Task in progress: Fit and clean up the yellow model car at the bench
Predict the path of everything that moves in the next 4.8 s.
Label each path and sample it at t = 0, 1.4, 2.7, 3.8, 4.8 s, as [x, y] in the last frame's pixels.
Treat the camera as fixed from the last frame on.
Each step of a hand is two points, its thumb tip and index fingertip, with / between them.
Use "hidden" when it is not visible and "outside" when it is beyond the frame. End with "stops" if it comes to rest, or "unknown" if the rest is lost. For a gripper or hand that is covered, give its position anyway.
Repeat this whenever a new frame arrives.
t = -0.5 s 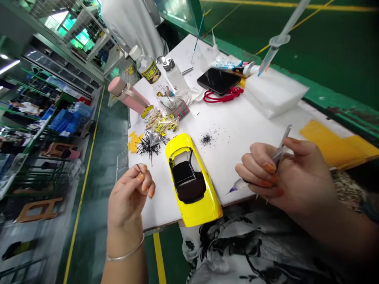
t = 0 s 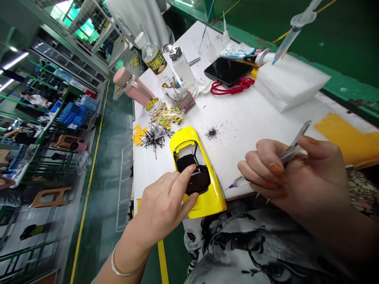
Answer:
syringe with purple needle: [261, 172] [199, 210] [189, 207] [203, 204] [243, 150]
metal tweezers: [291, 150] [231, 202] [209, 197] [227, 195] [265, 139]
left hand: [194, 191]/[196, 167] [142, 146]/[147, 148] [142, 151]/[145, 151] [142, 151]/[142, 152] [148, 151]/[144, 149]
right hand: [290, 132]/[289, 174] [214, 198]/[218, 224] [194, 191]/[207, 215] [207, 195]/[217, 220] [265, 126]/[266, 147]

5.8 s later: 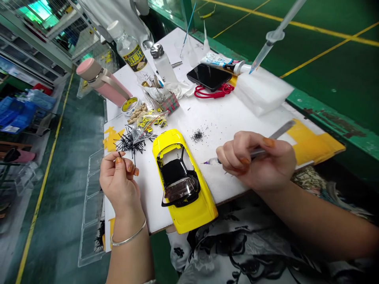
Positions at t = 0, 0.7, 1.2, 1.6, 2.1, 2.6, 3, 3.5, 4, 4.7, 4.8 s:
syringe with purple needle: [238, 157] [231, 162] [220, 172] [217, 175] [217, 175] [217, 177] [217, 176] [216, 177] [251, 153] [306, 63] [306, 63]
metal tweezers: [268, 142] [259, 139] [259, 135] [261, 133] [261, 134] [261, 134] [260, 135] [259, 134] [321, 107] outside hidden
thin black plastic wiper part: [120, 155] [124, 153] [130, 150] [131, 149] [133, 148] [131, 148] [130, 149] [131, 149] [120, 152] [111, 159] [91, 161]
left hand: [127, 157]/[121, 156] [132, 157]/[126, 154] [139, 155]/[132, 152] [142, 155]/[133, 152] [143, 155]/[134, 151] [141, 157]/[131, 151] [139, 158]/[131, 151] [140, 158]/[132, 151] [134, 159]/[124, 152] [119, 159]/[109, 152] [101, 167]/[93, 163]
right hand: [273, 132]/[257, 166] [252, 126]/[253, 148] [248, 131]/[248, 146] [250, 129]/[249, 144] [248, 131]/[250, 144] [249, 131]/[250, 144] [248, 132]/[250, 143] [248, 132]/[251, 143] [306, 97]/[298, 124] unknown

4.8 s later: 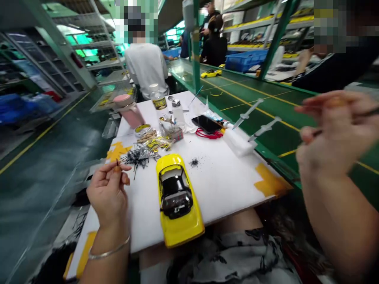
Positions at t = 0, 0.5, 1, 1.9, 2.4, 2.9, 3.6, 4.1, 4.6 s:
metal tweezers: [343, 122] hidden hidden [208, 223] [205, 226] [202, 228] [208, 229] [224, 213] [246, 167]
thin black plastic wiper part: [117, 163] [195, 244] [192, 251] [182, 214] [182, 215] [182, 213] [184, 210] hidden hidden
left hand: [123, 169]/[117, 165] [183, 253]/[192, 250] [185, 263]/[192, 256] [151, 213]/[142, 199] [158, 213]/[145, 193] [164, 213]/[149, 185] [167, 214]/[154, 183] [160, 211]/[146, 184] [166, 208]/[151, 184]
right hand: [315, 103]/[299, 106] [205, 247]/[200, 248] [199, 245]/[194, 250] [189, 211]/[187, 214] [188, 211]/[188, 214] [188, 210]/[187, 214] [195, 214]/[188, 211] [205, 199]/[195, 201] [230, 168]/[228, 176]

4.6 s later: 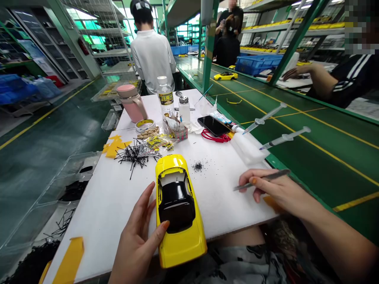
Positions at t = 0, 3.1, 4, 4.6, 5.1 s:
metal tweezers: [263, 179] [229, 162] [206, 203] [208, 206] [230, 221]
left hand: [165, 218]/[150, 187] [150, 213]/[140, 196] [154, 211]/[143, 193] [155, 213]/[143, 194] [154, 213]/[146, 195]
right hand: [244, 178]/[239, 186] [217, 164]/[214, 166] [211, 212]/[199, 215] [210, 217]/[199, 216] [218, 199]/[204, 197]

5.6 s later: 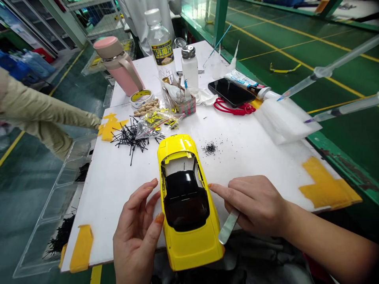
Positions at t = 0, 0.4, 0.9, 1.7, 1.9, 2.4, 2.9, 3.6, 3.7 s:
left hand: [159, 211]/[150, 189] [159, 211]/[151, 190] [159, 213]/[151, 192] [162, 211]/[153, 192] [161, 212]/[153, 192] [161, 212]/[153, 193] [161, 213]/[156, 196] stops

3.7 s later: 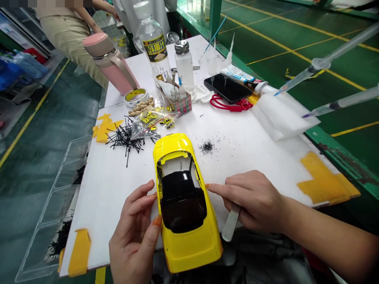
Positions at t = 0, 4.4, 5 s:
yellow model car: [184, 202] [184, 210] [189, 203]
white wiping cloth: [201, 94] hidden [276, 207]
left hand: [158, 215]/[154, 200] [151, 223]/[145, 209] [160, 215]/[156, 203]

